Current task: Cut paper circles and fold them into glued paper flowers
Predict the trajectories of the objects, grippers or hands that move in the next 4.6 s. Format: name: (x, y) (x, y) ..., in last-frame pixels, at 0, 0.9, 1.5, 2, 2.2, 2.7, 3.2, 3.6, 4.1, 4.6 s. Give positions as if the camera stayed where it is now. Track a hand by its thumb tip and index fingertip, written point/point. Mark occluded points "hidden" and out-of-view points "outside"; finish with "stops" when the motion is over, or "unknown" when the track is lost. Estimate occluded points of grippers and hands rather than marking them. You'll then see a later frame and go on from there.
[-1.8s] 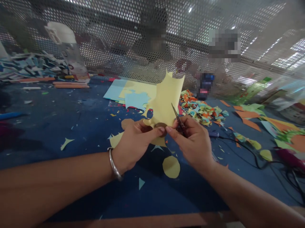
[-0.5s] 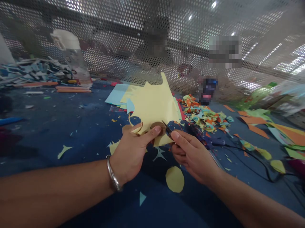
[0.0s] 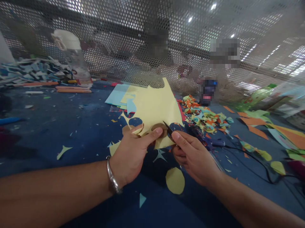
small scissors: (170, 131) (172, 133) (171, 131) (172, 134) (172, 134) (172, 135) (172, 135) (173, 135) (175, 135) (176, 134)
yellow paper sheet with scalloped cut edges: (155, 109) (160, 115) (167, 115) (178, 112) (181, 112) (177, 115) (174, 119) (170, 120) (165, 121) (165, 121)
small brown cardboard disc: (159, 130) (158, 127) (161, 131) (161, 133) (161, 134) stops
left hand: (169, 127)/(163, 127) (167, 127)/(164, 130) (168, 130)/(164, 133) (169, 132)/(163, 137) (170, 134)/(164, 139) (173, 136)/(165, 141) (172, 139)/(164, 140) (171, 137)/(165, 139) (171, 137)/(166, 143) (173, 137)/(164, 144)
right hand: (171, 132)/(179, 145) (173, 134)/(176, 148) (174, 134)/(178, 149) (175, 136)/(178, 149) (175, 136)/(178, 151) (175, 138)/(177, 151) (175, 136)/(178, 152) (176, 137)/(181, 153) (179, 137)/(184, 152) (181, 137)/(185, 152)

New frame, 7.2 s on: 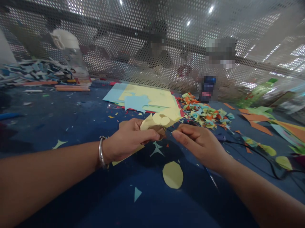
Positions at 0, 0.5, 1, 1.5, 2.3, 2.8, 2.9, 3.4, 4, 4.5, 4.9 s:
small scissors: (170, 131) (172, 125) (179, 125) (176, 122) (172, 126) (173, 127) (173, 127) (173, 128) stops
small brown cardboard disc: (157, 133) (158, 134) (164, 134) (158, 125) (161, 128) (161, 128) (160, 127) (161, 130) (158, 132) stops
left hand: (161, 137)/(154, 140) (163, 143)/(164, 144) (171, 139)/(165, 142) (165, 124)/(164, 125) (168, 127)/(165, 130) (167, 128)/(165, 132) (167, 128)/(165, 131) (167, 130)/(164, 135) (161, 136)/(160, 138) (158, 140)/(158, 141) (162, 136)/(157, 140)
right hand: (173, 132)/(186, 146) (172, 130)/(179, 141) (167, 136)/(173, 138) (181, 123)/(178, 136) (177, 127)/(181, 145) (176, 128)/(183, 145) (176, 128)/(183, 145) (176, 129)/(184, 145) (175, 131)/(187, 146) stops

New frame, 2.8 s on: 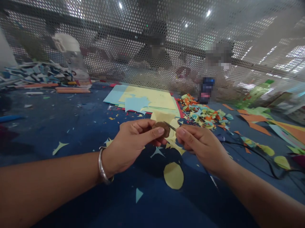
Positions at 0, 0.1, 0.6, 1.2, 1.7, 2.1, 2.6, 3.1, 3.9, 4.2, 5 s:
small scissors: (173, 129) (174, 128) (174, 130) (174, 132) (173, 134) (173, 132) (174, 132) (173, 132) (181, 131) (173, 130) (171, 132)
small brown cardboard disc: (162, 129) (161, 129) (162, 131) (158, 133) (156, 134) (158, 132) (158, 131) (158, 134) (166, 135) stops
left hand: (168, 129)/(166, 133) (167, 129)/(166, 132) (167, 131)/(165, 136) (161, 137)/(161, 140) (159, 141)/(159, 143) (163, 138)/(158, 141) (163, 137)/(152, 144) (164, 140)/(162, 146) (171, 139)/(171, 142) (170, 136)/(167, 141) (169, 135)/(169, 143)
right hand: (177, 129)/(183, 145) (177, 129)/(183, 146) (176, 130)/(184, 146) (175, 132)/(188, 147) (175, 134)/(188, 148) (175, 132)/(187, 147) (176, 132)/(188, 147) (176, 132)/(187, 146) (171, 140)/(176, 140) (175, 135)/(175, 143) (172, 136)/(176, 147)

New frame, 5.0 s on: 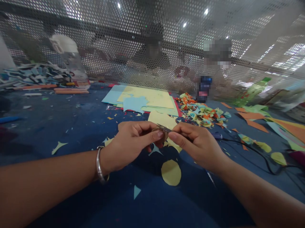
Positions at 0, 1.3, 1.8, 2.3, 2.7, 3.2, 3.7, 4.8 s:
small scissors: (168, 130) (173, 141) (171, 141) (173, 143) (170, 145) (178, 126) (178, 127) (182, 131)
yellow paper sheet with scalloped cut edges: (162, 120) (162, 120) (162, 120) (163, 126) (164, 111) (159, 97) (169, 101) (166, 101)
small brown cardboard disc: (161, 134) (138, 124) (139, 133) (140, 141) stops
smaller yellow paper circle: hidden (146, 154) (146, 153) (142, 174) stops
left hand: (165, 133)/(165, 141) (144, 138)/(140, 134) (153, 156)/(146, 152) (151, 129)/(148, 124) (150, 117)/(146, 118) (144, 108)/(140, 109) (147, 113)/(144, 114) (145, 112)/(143, 112)
right hand: (169, 134)/(173, 145) (168, 144)/(180, 148) (168, 145)/(177, 147) (170, 148)/(178, 148) (167, 148)/(176, 149) (174, 129)/(185, 135) (173, 130)/(187, 137) (174, 132)/(189, 141)

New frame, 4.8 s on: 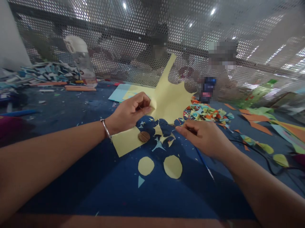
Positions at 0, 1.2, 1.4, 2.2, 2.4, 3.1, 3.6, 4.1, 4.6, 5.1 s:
small scissors: (185, 127) (184, 133) (177, 137) (178, 146) stops
yellow paper sheet with scalloped cut edges: (171, 98) (135, 79) (125, 79) (115, 113) stops
larger yellow paper circle: (173, 167) (173, 167) (173, 167) (173, 167) (173, 167) (167, 140) (162, 135) (164, 135) stops
left hand: (150, 109)/(148, 109) (126, 90)/(119, 82) (116, 82)/(117, 81) (123, 111)/(116, 112) (147, 126)/(145, 127) (165, 142)/(164, 142) (162, 136)/(162, 135) (168, 134)/(169, 137) (172, 134)/(172, 135) (169, 133)/(169, 135)
right hand: (177, 128)/(191, 138) (176, 132)/(188, 137) (173, 137)/(183, 142) (178, 134)/(186, 139) (179, 134)/(186, 141) (178, 133)/(177, 136) (171, 145)/(167, 143) (171, 142)/(169, 144) (173, 138)/(174, 142) (171, 136)/(173, 141)

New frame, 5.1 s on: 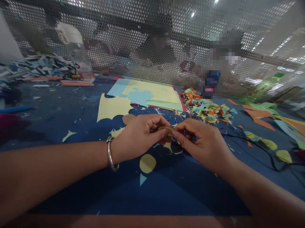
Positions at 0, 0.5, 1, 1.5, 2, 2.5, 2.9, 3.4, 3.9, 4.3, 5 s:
larger yellow paper circle: (167, 130) (167, 134) (172, 133) (170, 138) (169, 136) (165, 121) (166, 127) (171, 131) (170, 130) stops
left hand: (173, 130)/(172, 132) (166, 139)/(162, 143) (159, 137)/(158, 137) (168, 138)/(168, 140) (164, 136)/(164, 138) (172, 121)/(164, 125) (173, 125)/(168, 127) (173, 125)/(174, 131) (177, 131)/(175, 137) (173, 133)/(174, 140) (175, 132)/(171, 140)
right hand: (174, 134)/(176, 139) (173, 137)/(175, 142) (178, 138)/(182, 142) (176, 140)/(180, 146) (180, 139)/(178, 143) (182, 128)/(178, 126) (176, 134)/(173, 135) (177, 129)/(175, 133) stops

